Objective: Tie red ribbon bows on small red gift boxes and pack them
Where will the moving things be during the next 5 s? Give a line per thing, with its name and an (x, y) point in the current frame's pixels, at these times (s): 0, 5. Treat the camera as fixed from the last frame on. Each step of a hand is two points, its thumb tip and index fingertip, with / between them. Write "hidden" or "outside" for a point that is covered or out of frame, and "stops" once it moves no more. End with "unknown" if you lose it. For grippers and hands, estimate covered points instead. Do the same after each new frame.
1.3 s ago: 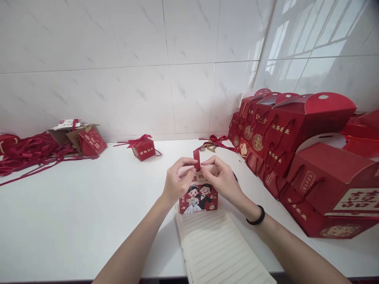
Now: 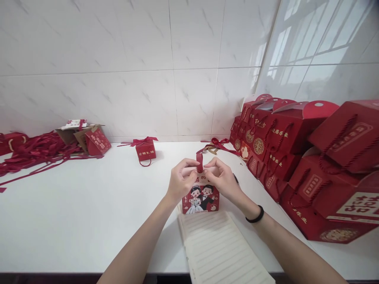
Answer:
black and clear pen: (236, 178) (210, 191)
left hand: (195, 171)/(199, 166) (36, 217)/(52, 196)
right hand: (204, 170)/(206, 169) (209, 184)/(207, 180)

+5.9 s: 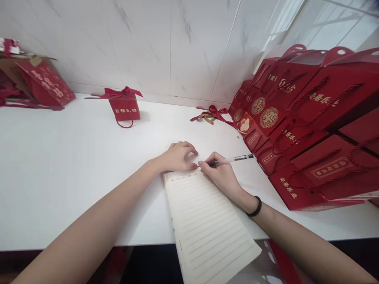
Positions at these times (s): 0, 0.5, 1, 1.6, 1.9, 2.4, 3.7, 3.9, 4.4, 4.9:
small red hexagonal gift box with ribbon bow and cord handles: (124, 106) (124, 106) (124, 106) (124, 106) (124, 106) (124, 106) (113, 177) (90, 238) outside outside
black and clear pen: (230, 160) (229, 161) (228, 160) (242, 150) (224, 161) (210, 162) stops
left hand: (197, 167)/(199, 158) (197, 168)/(198, 159) (196, 167)/(197, 158) (196, 168)/(198, 158) (186, 151)/(188, 146) (128, 122)/(105, 114) (119, 193)/(93, 167) (95, 279)/(91, 204) (48, 242)/(67, 246) outside
right hand: (200, 162)/(208, 168) (202, 165)/(214, 171) (204, 166)/(215, 171) (215, 148)/(221, 154) (219, 148)/(213, 142) (211, 150)/(209, 144) (227, 143)/(221, 143) (218, 150)/(211, 152) (113, 249)/(124, 226) (120, 200)/(132, 183)

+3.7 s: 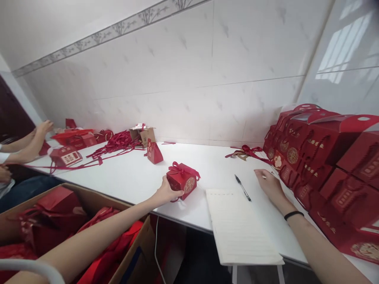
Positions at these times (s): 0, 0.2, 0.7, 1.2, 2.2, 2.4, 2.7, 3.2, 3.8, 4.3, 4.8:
small red hexagonal gift box with ribbon bow and cord handles: (182, 181) (180, 198) (182, 207) (181, 206) (186, 206) (187, 205) (186, 199) (187, 188) (188, 190) (185, 192) (186, 189)
left hand: (184, 191)/(172, 176) (181, 215)/(175, 191) (171, 192)/(170, 201) (171, 204)/(169, 212) (186, 190)/(187, 193) (186, 190)/(188, 192) (185, 191)/(187, 192) (185, 192)/(190, 192) (189, 190)/(193, 191) (188, 186)/(189, 187) (188, 190)/(188, 190)
right hand: (255, 172)/(252, 173) (242, 173)/(240, 176) (193, 195)/(194, 193) (193, 183)/(195, 180) (191, 180)/(189, 184) (195, 183)/(194, 180) (201, 188)/(196, 184) (197, 188)/(196, 184) (198, 182)/(198, 186) (195, 185)/(197, 185) (196, 189)/(194, 186)

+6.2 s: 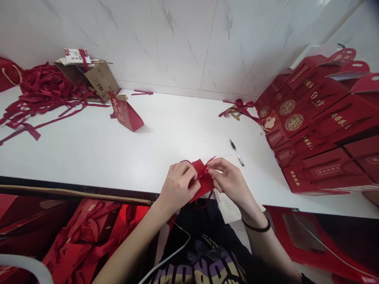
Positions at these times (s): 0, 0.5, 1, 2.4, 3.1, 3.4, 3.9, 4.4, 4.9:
left hand: (192, 177)/(195, 181) (195, 177)/(197, 178) (196, 176)/(198, 176) (195, 174)/(195, 178) (186, 173)/(186, 177) (186, 170)/(188, 173) (195, 178)/(196, 179) stops
right hand: (208, 169)/(208, 169) (205, 168)/(206, 171) (210, 160)/(207, 160) (222, 189)/(228, 198) (183, 206)/(184, 197) (186, 192)/(182, 192) (189, 196)/(186, 200) (197, 200)/(193, 205) (198, 211)/(194, 219)

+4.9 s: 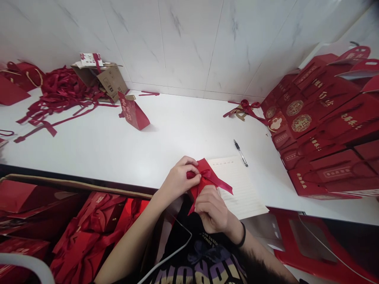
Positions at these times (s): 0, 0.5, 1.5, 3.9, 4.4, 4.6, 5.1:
small red hexagonal gift box with ribbon bow and cord handles: (203, 175) (202, 178) (203, 179) (203, 190) stops
left hand: (199, 175)/(200, 178) (198, 175)/(199, 177) (201, 177)/(201, 177) (204, 182)/(203, 181) (204, 182)/(203, 181) (202, 180)/(201, 180) (202, 177)/(201, 178)
right hand: (199, 207)/(195, 214) (215, 179)/(211, 175) (208, 169)/(211, 177) unknown

